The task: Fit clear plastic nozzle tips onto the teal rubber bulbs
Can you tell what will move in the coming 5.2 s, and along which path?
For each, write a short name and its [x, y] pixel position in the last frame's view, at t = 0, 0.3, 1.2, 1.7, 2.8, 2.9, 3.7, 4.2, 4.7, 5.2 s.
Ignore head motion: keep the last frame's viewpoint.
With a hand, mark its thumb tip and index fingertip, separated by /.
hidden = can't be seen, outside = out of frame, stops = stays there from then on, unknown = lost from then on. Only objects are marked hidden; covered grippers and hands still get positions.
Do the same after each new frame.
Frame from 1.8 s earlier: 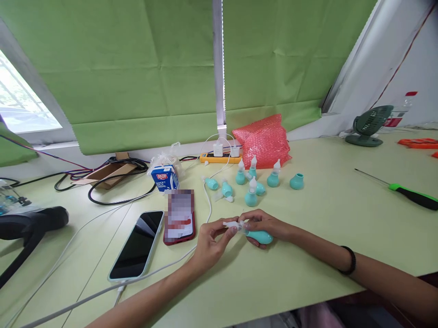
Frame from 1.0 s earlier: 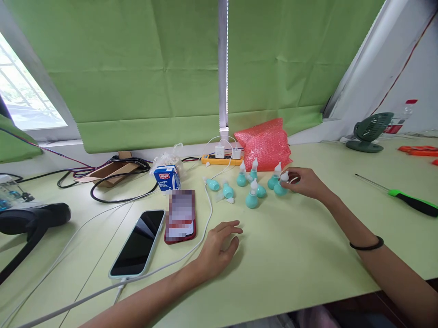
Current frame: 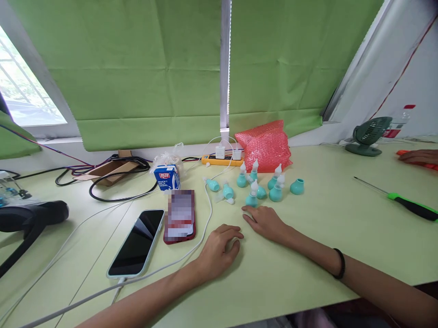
clear plastic nozzle: [220, 197] [220, 197] [220, 197] [221, 202] [240, 230] [240, 230] [241, 226] [240, 224] [241, 228] [239, 225]
left hand: [236, 243]/[246, 239] [235, 232]/[239, 226] [232, 227]/[234, 232] [228, 230]/[229, 232] [232, 230]/[232, 238] [232, 229]/[232, 235] [234, 227]/[238, 225] [231, 229]/[238, 221] [232, 237]/[241, 227] [234, 229]/[237, 216]
right hand: [244, 216]/[243, 211] [241, 218]/[241, 218] [232, 209]/[226, 197] [223, 206]/[223, 202] [238, 237]/[234, 234] [238, 237]/[234, 234] [238, 232]/[235, 227] [238, 229]/[236, 229] [237, 233]/[239, 234] [239, 230]/[234, 226]

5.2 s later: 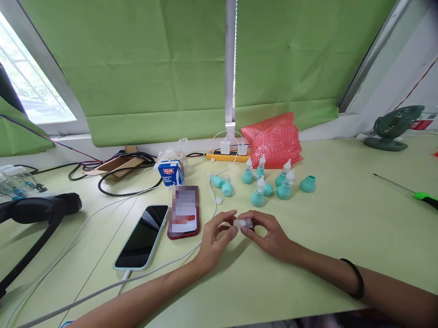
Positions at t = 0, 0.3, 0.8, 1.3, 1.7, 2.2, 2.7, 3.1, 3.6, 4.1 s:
teal rubber bulb: [308, 184] [308, 184] [308, 184] [308, 184] [308, 184] [308, 184] [308, 184] [308, 185] [278, 233] [252, 231]
clear plastic nozzle: [244, 223] [240, 227] [240, 229] [240, 229] [240, 229] [240, 232] [240, 234] [237, 233] [233, 220] [234, 220]
left hand: [237, 227]/[241, 214] [249, 237]/[250, 226] [248, 237]/[247, 228] [245, 234]/[249, 231] [242, 230]/[246, 236] [244, 229]/[245, 239] [248, 238]/[246, 234] [248, 237]/[239, 231] [238, 222]/[237, 212] [234, 223]/[229, 226]
right hand: [243, 229]/[238, 224] [245, 232]/[237, 226] [245, 234]/[237, 224] [243, 235]/[236, 225] [242, 236]/[236, 226] [242, 238]/[236, 230] [248, 243]/[239, 227] [304, 181]/[316, 173] [275, 238]/[270, 221] [249, 240]/[248, 236]

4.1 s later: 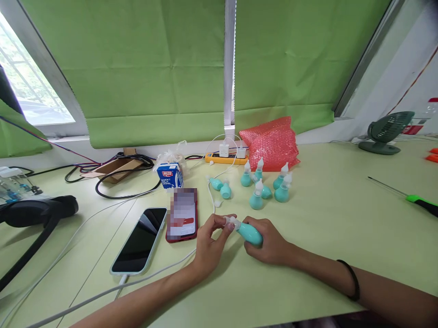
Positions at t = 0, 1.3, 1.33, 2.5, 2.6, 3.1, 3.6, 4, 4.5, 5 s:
teal rubber bulb: [250, 234] [244, 243] [244, 243] [257, 231] [258, 229] [263, 226] [260, 232] [258, 236] stops
clear plastic nozzle: [233, 223] [230, 237] [230, 237] [238, 223] [240, 221] [244, 220] [242, 226] [241, 229] stops
small translucent nozzle cap: [218, 203] [218, 203] [218, 203] hidden hidden [230, 211] [232, 223] [232, 227] [234, 233] [232, 229]
left hand: [233, 225]/[228, 229] [223, 220]/[221, 238] [223, 221]/[221, 238] [225, 208]/[229, 201] [220, 210]/[225, 205] [232, 215]/[234, 205] [234, 222]/[230, 221] [234, 228]/[228, 225] [235, 232]/[231, 232] [234, 228]/[230, 230]
right hand: [248, 242]/[247, 238] [246, 240]/[237, 236] [246, 240]/[237, 236] [241, 234]/[245, 238] [244, 232]/[246, 236] [250, 231]/[252, 228] [249, 235]/[249, 231] [250, 238]/[246, 230] [249, 244]/[246, 239] [245, 241]/[248, 241]

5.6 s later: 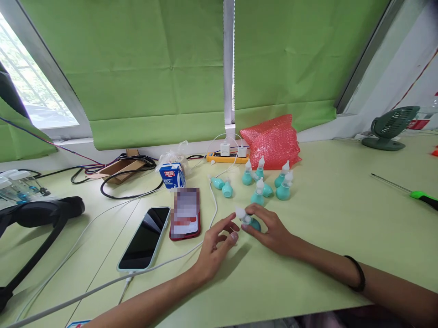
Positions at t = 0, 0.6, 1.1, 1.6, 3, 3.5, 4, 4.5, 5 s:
teal rubber bulb: [253, 224] [234, 188] [243, 194] stops
clear plastic nozzle: [245, 218] [232, 183] [239, 184] [245, 185] stops
small translucent nozzle cap: [240, 213] [231, 179] [236, 181] [245, 179] stops
left hand: [237, 233]/[239, 219] [234, 240]/[244, 243] [233, 243]/[245, 245] [233, 243]/[245, 246] [234, 243]/[246, 247] [235, 243]/[245, 246] [234, 245]/[246, 248] stops
right hand: [244, 225]/[242, 219] [230, 189]/[226, 173] [236, 183]/[234, 178] [238, 175]/[242, 157] unknown

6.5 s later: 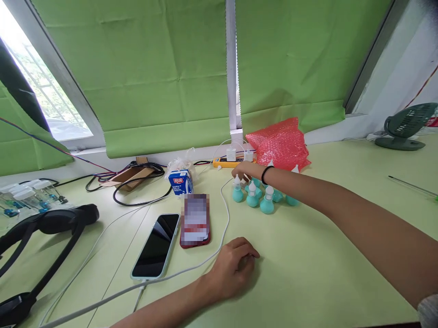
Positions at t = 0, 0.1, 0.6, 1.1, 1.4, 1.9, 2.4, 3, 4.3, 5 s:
teal rubber bulb with clear nozzle: [276, 196] [276, 196] [276, 196] [276, 196] [276, 196] [276, 196] [276, 196] [278, 194] [245, 249] [243, 256]
small translucent nozzle cap: hidden hidden hidden hidden hidden hidden hidden hidden [262, 231] [267, 222]
left hand: [249, 259]/[262, 262] [249, 260]/[262, 262] [250, 261]/[263, 263] [250, 260]/[262, 263] [250, 260]/[263, 263] [251, 261]/[264, 264] [252, 261]/[264, 264] [252, 261]/[265, 264] [254, 253]/[258, 238] [258, 254]/[258, 250]
right hand: [237, 186]/[240, 184] [236, 185]/[241, 185] [234, 181]/[234, 181] [240, 178]/[240, 173] [238, 174]/[239, 172] [241, 174]/[238, 168] [282, 179]/[281, 181] [271, 187]/[274, 187] [261, 237]/[263, 244] [266, 220]/[279, 231]

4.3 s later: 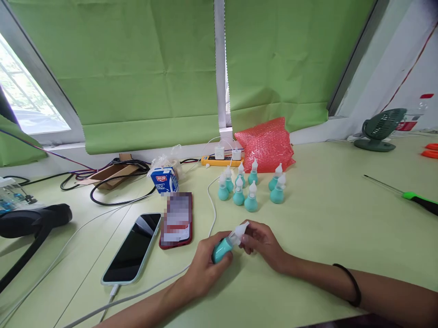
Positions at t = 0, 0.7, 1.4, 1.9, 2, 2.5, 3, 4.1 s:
teal rubber bulb with clear nozzle: [223, 249] [221, 256] [223, 271] [222, 275] [221, 273] [221, 271] [222, 270] [219, 246]
small translucent nozzle cap: [242, 230] [248, 220] [240, 232] stops
left hand: [232, 253]/[238, 238] [236, 254]/[236, 250] [231, 245]/[227, 247] [232, 245]/[224, 248] [233, 245]/[225, 247] [231, 241]/[225, 246] [232, 242]/[227, 246] [233, 244]/[226, 251]
right hand: [240, 236]/[242, 244] [246, 219]/[259, 229] [238, 252]/[237, 247] [239, 248]/[234, 247] [241, 246]/[234, 246] [240, 248]/[236, 250] [240, 247]/[236, 249] [249, 224]/[251, 226]

